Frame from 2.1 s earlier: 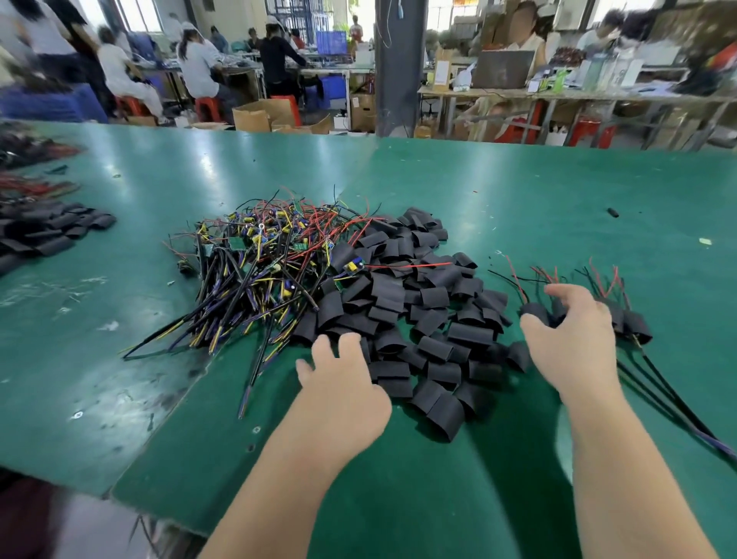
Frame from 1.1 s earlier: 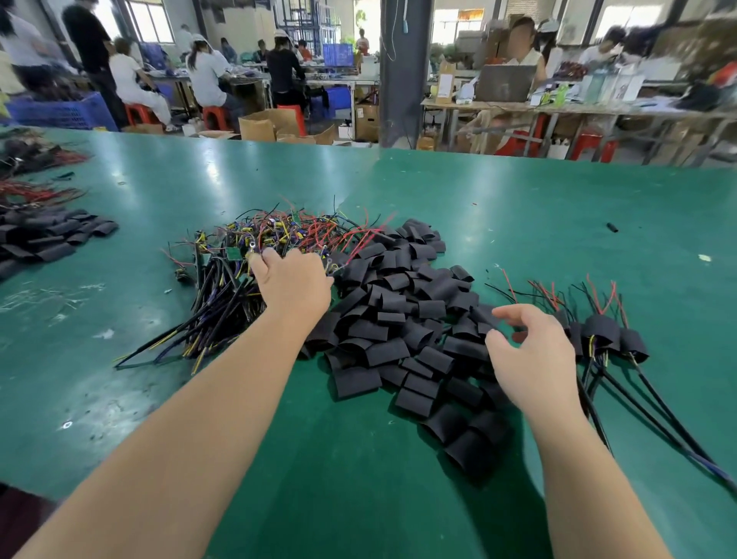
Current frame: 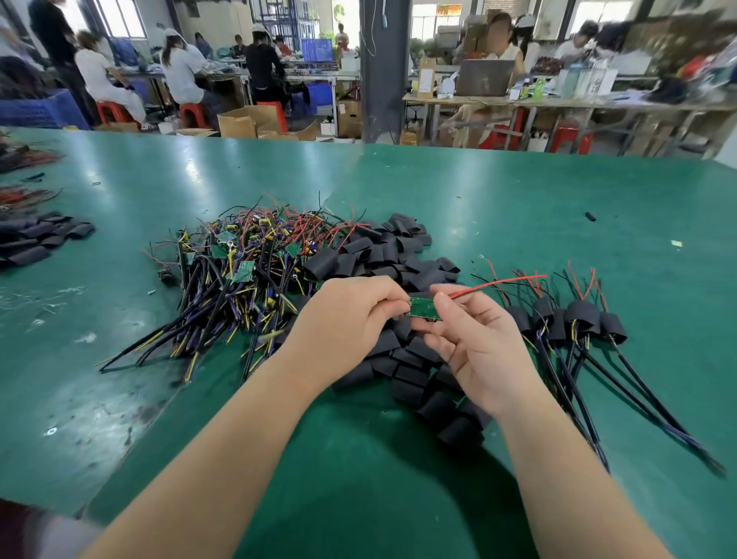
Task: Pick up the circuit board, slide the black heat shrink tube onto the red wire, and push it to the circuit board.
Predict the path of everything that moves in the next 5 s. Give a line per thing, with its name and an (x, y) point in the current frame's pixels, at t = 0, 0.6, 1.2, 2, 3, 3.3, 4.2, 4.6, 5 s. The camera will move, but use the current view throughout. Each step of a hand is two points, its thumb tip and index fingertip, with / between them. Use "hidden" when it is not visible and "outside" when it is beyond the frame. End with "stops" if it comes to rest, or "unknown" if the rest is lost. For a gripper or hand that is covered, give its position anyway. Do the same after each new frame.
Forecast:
small circuit board with wires: (423, 308) (419, 317) (383, 312) (381, 325) (377, 328) (382, 335) (375, 312) (395, 328) (391, 330)
black heat shrink tube: hidden hidden hidden (501, 288) (516, 283) (514, 280) (457, 297) (419, 315) (394, 329)
left hand: (402, 300)/(406, 301) (400, 328)/(402, 314) (363, 319)/(365, 318) (361, 332)/(369, 336) (356, 333)/(368, 342) (363, 340)/(375, 349) (356, 321)/(367, 327) (374, 335)/(384, 344) (372, 335)/(377, 342)
right hand: (436, 303)/(430, 292) (423, 302)/(437, 325) (446, 352)/(449, 331) (492, 278)/(501, 279) (529, 265)/(492, 251) (527, 265)/(486, 253) (457, 303)/(466, 275) (416, 318)/(425, 290) (393, 340)/(392, 298)

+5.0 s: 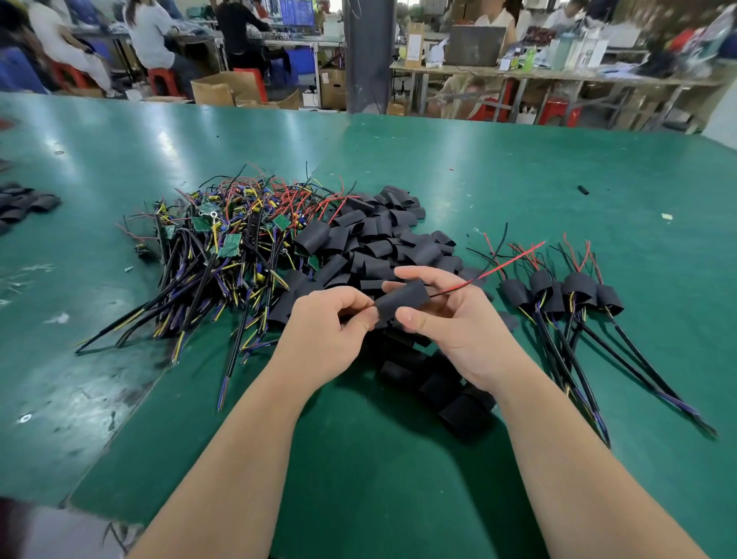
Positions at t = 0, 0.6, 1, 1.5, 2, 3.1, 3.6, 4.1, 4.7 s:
black heat shrink tube: (401, 301) (519, 234) (526, 280) stops
small circuit board with wires: hidden hidden hidden hidden (426, 248) (398, 279) (410, 296) (375, 285) (355, 271)
left hand: (371, 310)/(377, 317) (319, 267)/(323, 277) (273, 295)/(264, 276) (286, 297)/(291, 268) (400, 322)/(395, 342) (387, 286)/(398, 296) (388, 301)/(385, 299) (351, 285)/(363, 292) (332, 273)/(342, 282)
right hand: (395, 314)/(393, 271) (523, 249)/(529, 246) (541, 284)/(539, 264) (504, 298)/(498, 284) (436, 267)/(411, 278) (429, 295)/(428, 279) (421, 300)/(405, 285) (443, 310)/(432, 298) (401, 339)/(424, 361)

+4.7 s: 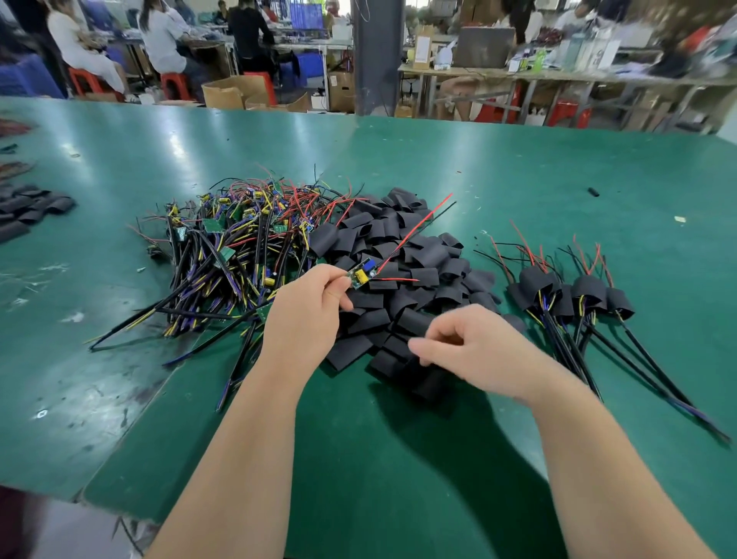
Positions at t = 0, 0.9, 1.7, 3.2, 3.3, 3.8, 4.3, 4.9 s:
small circuit board with wires: (363, 273) (370, 277) (373, 276) (410, 298) (407, 295) (407, 296) (408, 296) (414, 303)
black heat shrink tube: hidden (340, 378) (448, 278) (452, 277) (449, 282) (441, 284) (430, 291) (420, 300)
left hand: (340, 275)/(350, 284) (343, 278)/(356, 282) (348, 277)/(361, 284) (384, 291)/(397, 314) (380, 289)/(396, 310) (387, 294)/(399, 319) (392, 298)/(391, 273) (401, 308)/(386, 271)
right hand: (409, 342)/(431, 364) (324, 398)/(335, 361) (443, 289)/(451, 266) (462, 290)/(455, 254) (456, 296)/(455, 257) (446, 290)/(445, 282) (440, 290)/(439, 292) (415, 301)/(412, 264)

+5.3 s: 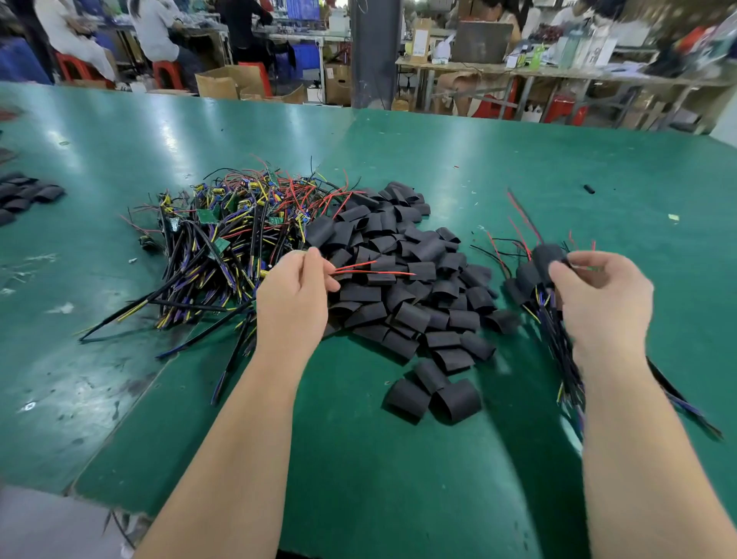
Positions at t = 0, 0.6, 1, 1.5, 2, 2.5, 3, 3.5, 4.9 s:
black heat shrink tube: (550, 263) (520, 282) (529, 279) stops
small circuit board with wires: hidden (307, 268) (338, 280) (381, 298) (392, 296) (397, 299) (393, 307) (404, 274) (353, 268)
small circuit board with wires: hidden hidden hidden (363, 300) (368, 300) (374, 296) (329, 254) (303, 269) (303, 269)
left hand: (310, 249)/(334, 272) (304, 270)/(294, 263) (381, 285)/(377, 279) (376, 311)/(370, 275) (334, 276)/(326, 246) (363, 292)/(351, 257) (313, 257)/(292, 223) (378, 279)/(395, 294) (338, 278)/(348, 291)
right hand: (552, 266)/(560, 260) (503, 283)/(500, 260) (393, 309)/(385, 287) (436, 274)/(424, 276) (441, 274)/(431, 279) (443, 278)/(430, 281) (437, 277)/(424, 283) (465, 254)/(451, 252) (415, 271)/(430, 271)

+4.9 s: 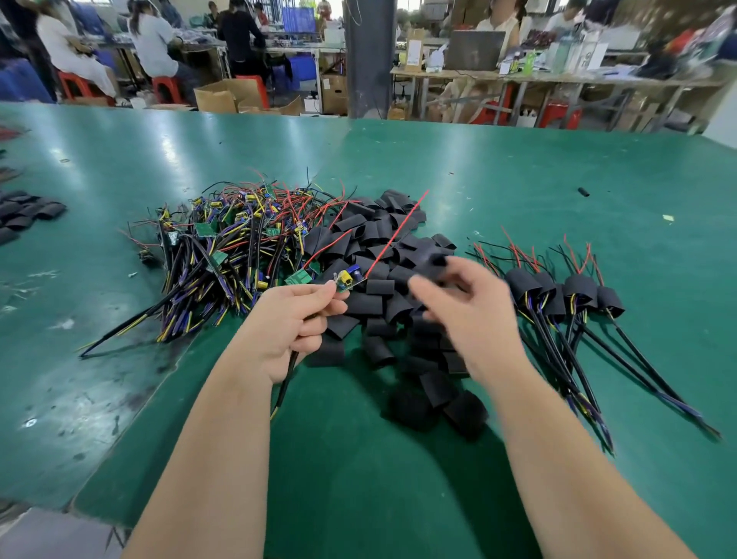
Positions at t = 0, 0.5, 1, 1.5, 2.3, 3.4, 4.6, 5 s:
small circuit board with wires: (348, 278) (378, 303) (380, 321) (382, 306) (389, 298) hidden hidden hidden
black heat shrink tube: (432, 269) (506, 253) (512, 250) (462, 259) (427, 285) (527, 261) (518, 296) (518, 296)
small circuit board with wires: (298, 279) (298, 279) (298, 279) (298, 279) (298, 279) (300, 278) (392, 299) (397, 296)
left hand: (334, 287)/(344, 300) (357, 312)/(368, 327) (363, 322)/(373, 341) (363, 311)/(371, 330) (373, 309)/(385, 324) (287, 278)/(292, 263) (364, 282)/(372, 283) (388, 301)/(381, 329)
right hand: (409, 279)/(424, 278) (517, 245)/(481, 257) (534, 234)/(508, 242) (468, 260)/(463, 246) (424, 286)/(433, 277) (539, 261)/(541, 255) (398, 299)/(399, 291) (405, 289)/(406, 288)

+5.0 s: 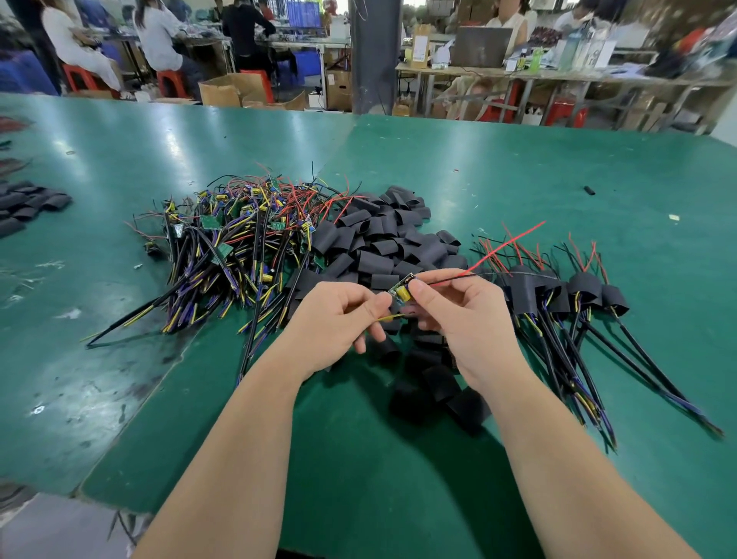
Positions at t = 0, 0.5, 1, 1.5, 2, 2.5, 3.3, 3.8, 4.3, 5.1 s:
small circuit board with wires: (402, 290) (402, 297) (376, 273) (351, 265) (347, 256) (358, 263) (376, 308) (372, 305) (373, 305) (389, 295)
black heat shrink tube: hidden hidden hidden hidden hidden (446, 260) (527, 243) (525, 240) (491, 250) (434, 275)
left hand: (393, 294)/(386, 322) (393, 310)/(385, 305) (364, 287)/(368, 291) (343, 273)/(346, 280) (343, 272)/(343, 274) (351, 280)/(352, 285) (362, 320)/(359, 331) (359, 313)/(360, 326) (358, 314)/(357, 327) (371, 308)/(369, 318)
right hand: (410, 284)/(411, 282) (407, 286)/(414, 286) (472, 302)/(460, 286) (382, 321)/(375, 279) (351, 312)/(359, 295) (438, 266)/(439, 246) (540, 239)/(517, 235) (547, 235)/(512, 231) (508, 245)/(499, 229) (437, 280)/(434, 261)

